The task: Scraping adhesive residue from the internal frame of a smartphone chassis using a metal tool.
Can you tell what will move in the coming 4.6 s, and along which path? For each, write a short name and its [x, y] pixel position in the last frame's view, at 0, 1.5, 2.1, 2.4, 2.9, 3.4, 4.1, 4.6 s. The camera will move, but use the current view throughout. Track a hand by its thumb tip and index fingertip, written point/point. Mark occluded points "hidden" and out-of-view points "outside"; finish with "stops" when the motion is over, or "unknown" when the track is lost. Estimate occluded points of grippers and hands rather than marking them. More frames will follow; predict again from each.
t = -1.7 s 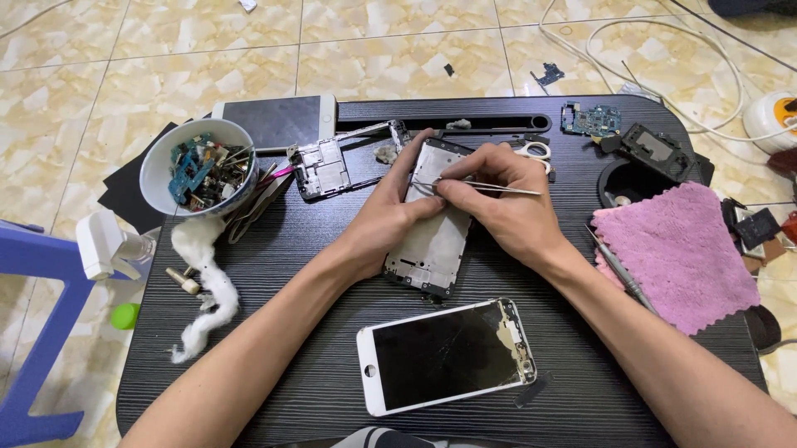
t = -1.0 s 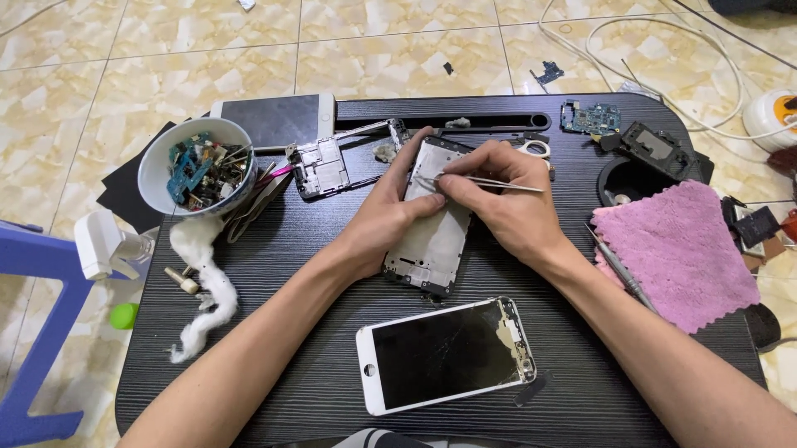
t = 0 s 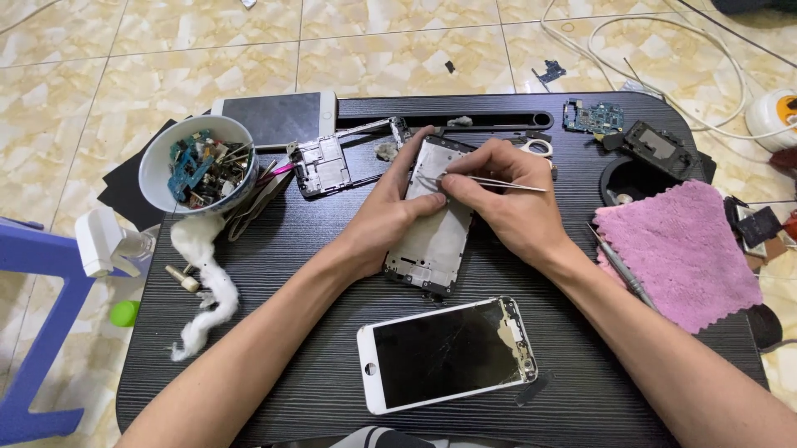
left hand: [442, 198]/[429, 124] [437, 197]/[425, 125] [438, 195]/[425, 124] [436, 195]/[424, 124] [437, 196]/[424, 126] [444, 206]/[431, 141] stops

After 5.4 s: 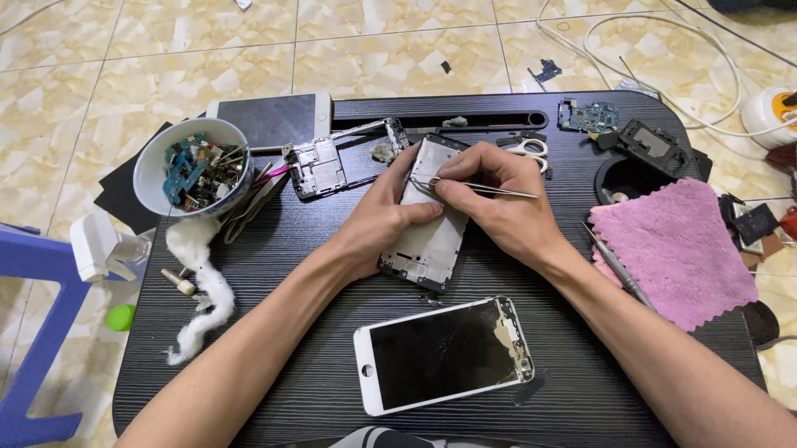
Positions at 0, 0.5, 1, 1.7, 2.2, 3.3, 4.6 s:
metal tweezers: [477, 188] [465, 201] [471, 187] [481, 182] stops
left hand: [437, 210]/[422, 145] [425, 211]/[417, 149] [435, 208]/[425, 146] [432, 194]/[427, 139] [437, 203]/[432, 141] stops
right hand: [443, 184]/[446, 175] [426, 189]/[431, 193] [442, 183]/[440, 176] [443, 170]/[450, 162] [442, 180]/[449, 163] [449, 176]/[452, 165] [443, 180]/[447, 168]

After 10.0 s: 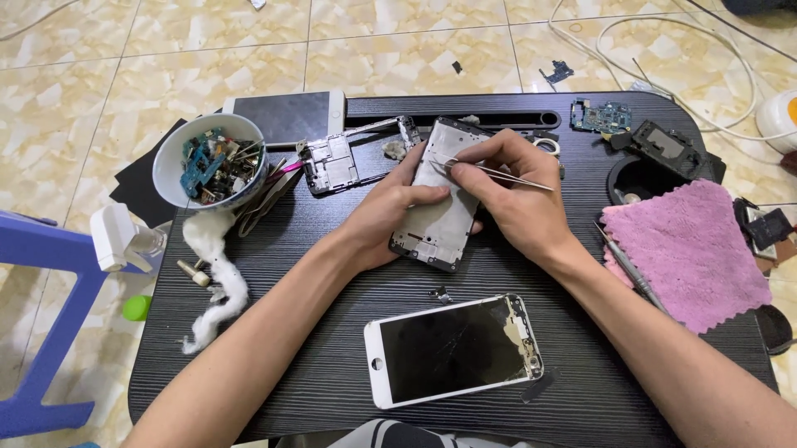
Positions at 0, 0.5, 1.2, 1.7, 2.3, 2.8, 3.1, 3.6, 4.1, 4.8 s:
left hand: [453, 201]/[442, 145] [453, 198]/[443, 145] [455, 200]/[444, 147] [448, 198]/[438, 147] [455, 203]/[444, 148] [448, 198]/[443, 145] [451, 200]/[444, 145] [455, 207]/[450, 148] [456, 221]/[453, 155] [450, 209]/[453, 150]
right hand: [460, 165]/[462, 151] [459, 164]/[462, 153] [453, 172]/[457, 159] [452, 175]/[456, 162] [460, 167]/[464, 155] [452, 174]/[454, 159] [447, 180]/[450, 165] [452, 176]/[455, 160] [460, 166]/[463, 152] [452, 176]/[455, 160]

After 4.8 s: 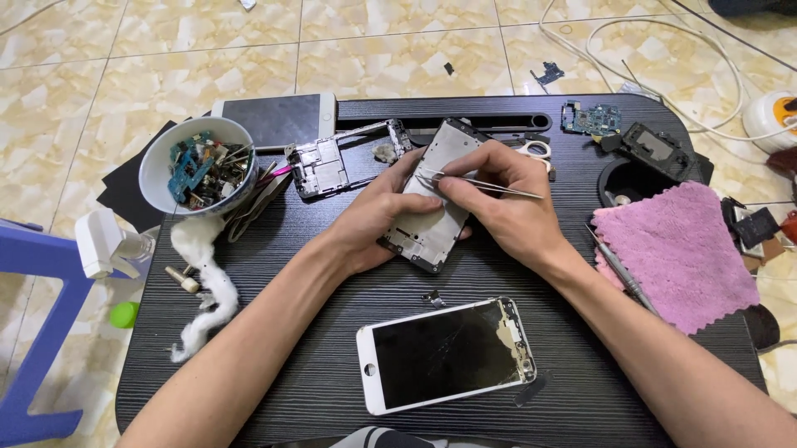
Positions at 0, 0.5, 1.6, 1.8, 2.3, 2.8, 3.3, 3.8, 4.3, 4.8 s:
silver phone chassis plate with black edges: [432, 198] [432, 197] [436, 196] [436, 197] [434, 198] [409, 174] [368, 178] [361, 181] [428, 185] [429, 188]
metal tweezers: [482, 184] [480, 185] [486, 173] [487, 174] [485, 179] [519, 161] [462, 165] [450, 149] [471, 175] [474, 181]
small dirty gray cotton wad: [385, 153] [385, 153] [385, 153] [385, 153] [385, 153] [392, 153] [399, 154] [406, 154] [406, 154] [408, 170]
left hand: [442, 213]/[445, 153] [440, 213]/[441, 155] [448, 212]/[450, 151] [448, 211]/[449, 153] [451, 213]/[450, 152] [414, 179]/[381, 132] [373, 189]/[319, 160] [371, 189]/[316, 160] [408, 186]/[395, 143] [399, 157]/[414, 142]
right hand: [444, 179]/[446, 163] [438, 185]/[442, 168] [452, 168]/[454, 155] [452, 169]/[454, 154] [445, 170]/[450, 153] [481, 145]/[492, 142] [427, 163]/[435, 151] [406, 150]/[411, 140] [438, 171]/[442, 165] [442, 185]/[449, 168]

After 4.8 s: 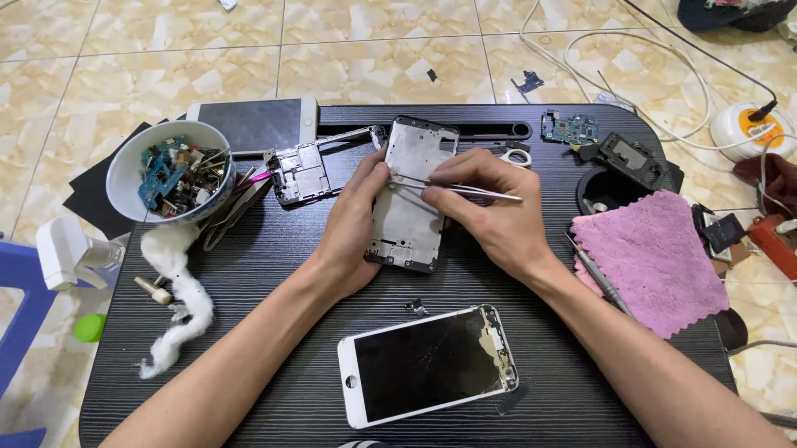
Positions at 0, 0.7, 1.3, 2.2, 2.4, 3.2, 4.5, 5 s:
metal tweezers: [457, 189] [445, 200] [460, 167] [454, 197] [463, 190] [419, 171] [497, 182] [473, 185]
small dirty gray cotton wad: [391, 178] [378, 184] [399, 144] hidden hidden hidden [362, 170] hidden
left hand: [381, 164]/[397, 149] [400, 222]/[397, 155] [413, 241]/[421, 158] [384, 170]/[392, 147] [384, 189]/[389, 149] [349, 140]/[400, 153] [430, 184]/[414, 167] [387, 159]/[385, 161]
right hand: [425, 192]/[432, 175] [413, 202]/[419, 194] [428, 166]/[434, 161] [418, 199]/[425, 189] [430, 190]/[437, 175] [392, 170]/[397, 156] [456, 161]/[456, 152] [439, 168]/[444, 158]

